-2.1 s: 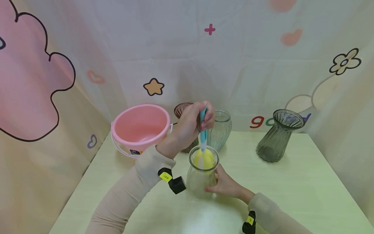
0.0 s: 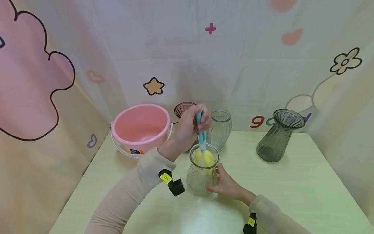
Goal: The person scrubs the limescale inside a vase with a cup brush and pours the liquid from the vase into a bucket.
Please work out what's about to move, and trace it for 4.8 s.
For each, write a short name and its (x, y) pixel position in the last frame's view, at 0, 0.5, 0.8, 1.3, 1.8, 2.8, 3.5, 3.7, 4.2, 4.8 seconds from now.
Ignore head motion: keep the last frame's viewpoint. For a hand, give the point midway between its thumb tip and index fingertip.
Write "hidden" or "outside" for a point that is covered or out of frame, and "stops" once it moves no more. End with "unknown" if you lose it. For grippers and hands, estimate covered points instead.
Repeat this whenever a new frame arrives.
cup brush with yellow sponge and blue handle: (203, 147) (205, 163) (204, 163) (203, 156) (202, 145) (206, 164) (202, 145) (204, 150) (207, 163) (205, 164)
left hand: (203, 116) (207, 133) (206, 134) (205, 127) (203, 115) (209, 136) (204, 114) (205, 119) (210, 132) (209, 132)

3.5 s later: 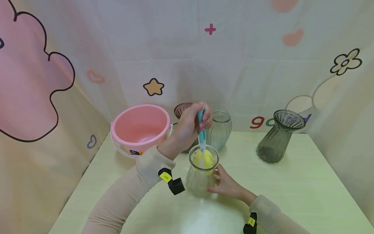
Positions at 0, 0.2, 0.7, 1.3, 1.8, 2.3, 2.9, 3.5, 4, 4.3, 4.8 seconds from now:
cup brush with yellow sponge and blue handle: (202, 146) (204, 151) (207, 164) (205, 165) (203, 144) (186, 118) (167, 119) (163, 161) (169, 166) (171, 168) (174, 171)
left hand: (204, 114) (205, 120) (210, 133) (209, 133) (206, 111) (184, 75) (174, 75) (190, 130) (194, 143) (195, 150) (193, 153)

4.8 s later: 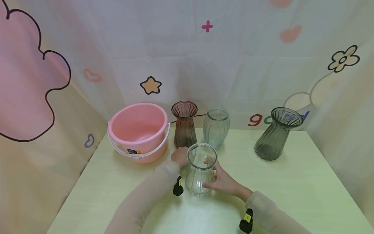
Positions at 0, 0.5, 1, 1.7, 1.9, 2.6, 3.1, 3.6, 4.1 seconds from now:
cup brush with yellow sponge and blue handle: (172, 170) (175, 172) (164, 178) stops
clear glass vase with flared rim: (200, 170) (200, 170) (200, 170) (198, 161) (193, 149) (177, 100) (166, 94) (160, 96) (158, 98)
left hand: (191, 152) (190, 153) (184, 147) (138, 127) (127, 124) (118, 126) stops
right hand: (204, 166) (204, 166) (203, 168) (202, 159) (201, 149) (191, 103) (175, 95) (169, 94) (169, 96)

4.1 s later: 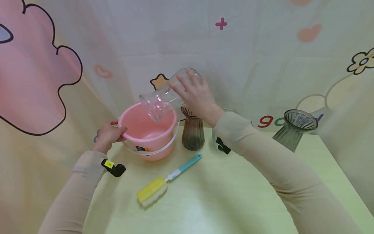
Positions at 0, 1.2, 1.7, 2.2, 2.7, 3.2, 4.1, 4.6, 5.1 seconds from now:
clear glass vase with flared rim: (168, 96) (201, 152) (226, 158) (252, 155) (256, 150) stops
dark gray ribbed glass vase: (289, 136) (289, 136) (289, 136) (289, 136) (289, 136) (289, 136) (289, 136) (293, 137) (294, 143)
left hand: (128, 124) (197, 151) (219, 156) (240, 153) (244, 147) (241, 147) (228, 160) (226, 162) (226, 163)
right hand: (180, 95) (204, 151) (226, 156) (247, 154) (253, 149) (256, 150) (290, 143) (285, 138) (286, 143)

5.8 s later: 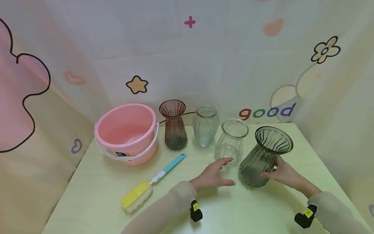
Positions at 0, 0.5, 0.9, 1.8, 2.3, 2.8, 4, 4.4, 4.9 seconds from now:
cup brush with yellow sponge and blue handle: (156, 178) (156, 178) (156, 178) (163, 174) (166, 172) hidden (152, 146) (158, 113) (173, 114)
dark gray ribbed glass vase: (262, 159) (241, 170) (218, 167) (193, 170) stops
left hand: (232, 166) (232, 170) (214, 169) (186, 168) (180, 156) (182, 151) (166, 112) (156, 68) (165, 68)
right hand: (260, 158) (237, 170) (217, 168) (194, 170) stops

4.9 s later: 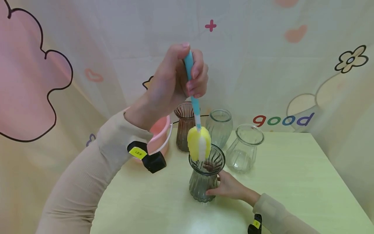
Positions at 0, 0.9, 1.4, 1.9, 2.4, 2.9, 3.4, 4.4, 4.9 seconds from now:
cup brush with yellow sponge and blue handle: (197, 116) (204, 146) (202, 150) (204, 171) (205, 169) (206, 153) (207, 171) (207, 157) (206, 157)
left hand: (191, 69) (197, 111) (198, 116) (208, 144) (210, 139) (208, 120) (211, 143) (207, 122) (203, 122)

